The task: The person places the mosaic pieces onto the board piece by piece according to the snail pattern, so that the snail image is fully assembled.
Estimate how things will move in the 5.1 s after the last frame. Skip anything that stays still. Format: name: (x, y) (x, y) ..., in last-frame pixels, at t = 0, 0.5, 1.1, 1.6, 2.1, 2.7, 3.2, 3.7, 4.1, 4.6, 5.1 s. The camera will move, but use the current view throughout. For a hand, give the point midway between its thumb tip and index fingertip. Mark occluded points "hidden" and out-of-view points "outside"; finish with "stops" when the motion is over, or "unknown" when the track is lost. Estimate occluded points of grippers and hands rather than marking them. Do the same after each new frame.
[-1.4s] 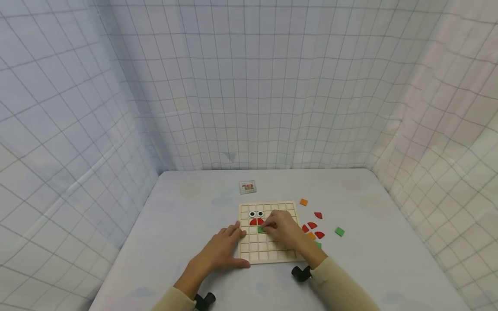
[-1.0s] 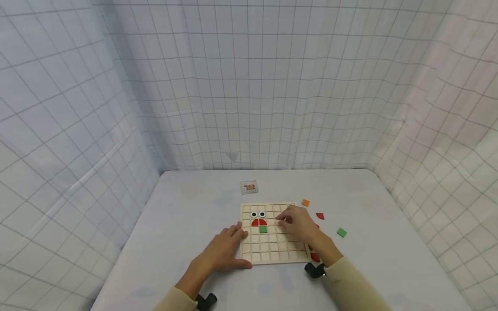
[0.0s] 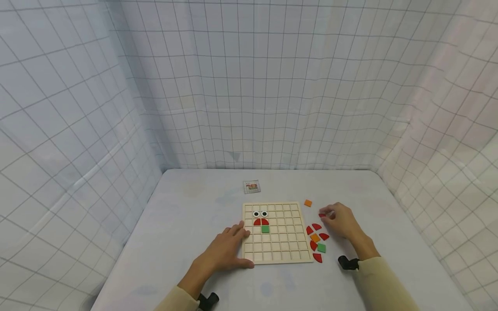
red quarter-circle tile: (322, 216) (322, 217) (320, 214) (309, 214) (296, 221) (279, 229) (268, 238) stops
right hand: (313, 216) (313, 218) (310, 216) (300, 216) (287, 222) (271, 232) (260, 240) stops

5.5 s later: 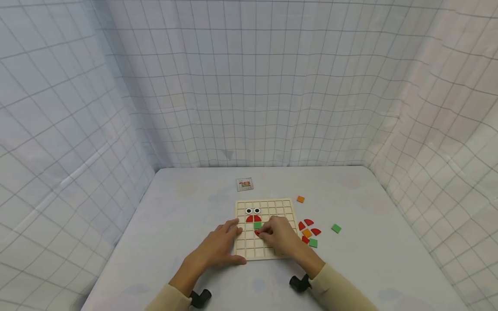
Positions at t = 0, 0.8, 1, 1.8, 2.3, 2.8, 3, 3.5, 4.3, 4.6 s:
green square tile: (313, 243) hidden hidden (313, 242) (313, 242) (313, 242) (312, 239) (299, 235) (271, 236) (267, 234)
left hand: (237, 246) (245, 245) stops
right hand: (250, 235) (273, 232) (284, 232) (302, 243) (303, 244) (303, 243) (302, 241) (290, 237) (262, 237) (259, 237)

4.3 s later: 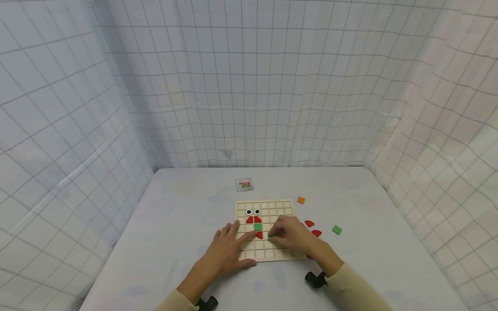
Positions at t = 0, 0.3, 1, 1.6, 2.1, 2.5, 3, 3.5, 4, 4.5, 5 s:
green square tile: (337, 230) (337, 230) (337, 230) (337, 230) (337, 230) (337, 229) (330, 228) (319, 225) (303, 226) (285, 234) (277, 235)
right hand: (262, 238) (259, 238) (262, 234) (314, 225) (326, 231) (325, 231) (320, 230) (309, 226) (294, 227) (277, 235) (268, 238)

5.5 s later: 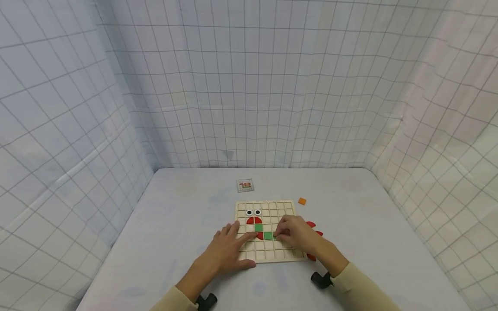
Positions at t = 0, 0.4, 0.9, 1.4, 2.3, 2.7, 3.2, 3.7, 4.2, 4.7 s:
red quarter-circle tile: (311, 225) (311, 224) (310, 223) (310, 223) (311, 223) (310, 222) (301, 224) (291, 230) (285, 234) (284, 235)
right hand: (268, 239) (272, 236) (293, 223) (299, 225) (300, 225) (300, 224) (291, 226) (283, 229) (276, 232) (277, 236)

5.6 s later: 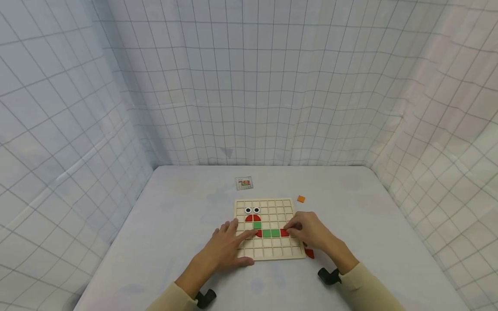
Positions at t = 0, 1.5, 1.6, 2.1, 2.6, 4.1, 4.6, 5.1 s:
red quarter-circle tile: (302, 227) (302, 227) (302, 227) (302, 226) (301, 219) (265, 218) stops
right hand: (278, 231) (295, 216) (294, 220) (293, 224) (293, 218) (258, 216) (257, 219) (267, 219)

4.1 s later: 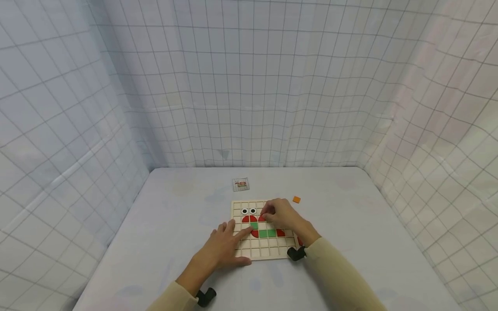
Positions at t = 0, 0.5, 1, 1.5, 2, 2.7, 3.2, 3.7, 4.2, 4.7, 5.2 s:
red quarter-circle tile: (311, 232) (311, 232) (311, 232) (311, 232) (311, 232) (311, 230) (311, 227) (302, 222) (284, 222) (268, 224) (262, 227)
right hand: (254, 216) (254, 220) (263, 219) (284, 219) (300, 228) (302, 232) (302, 230) (294, 224) (277, 223) (260, 225) (254, 228)

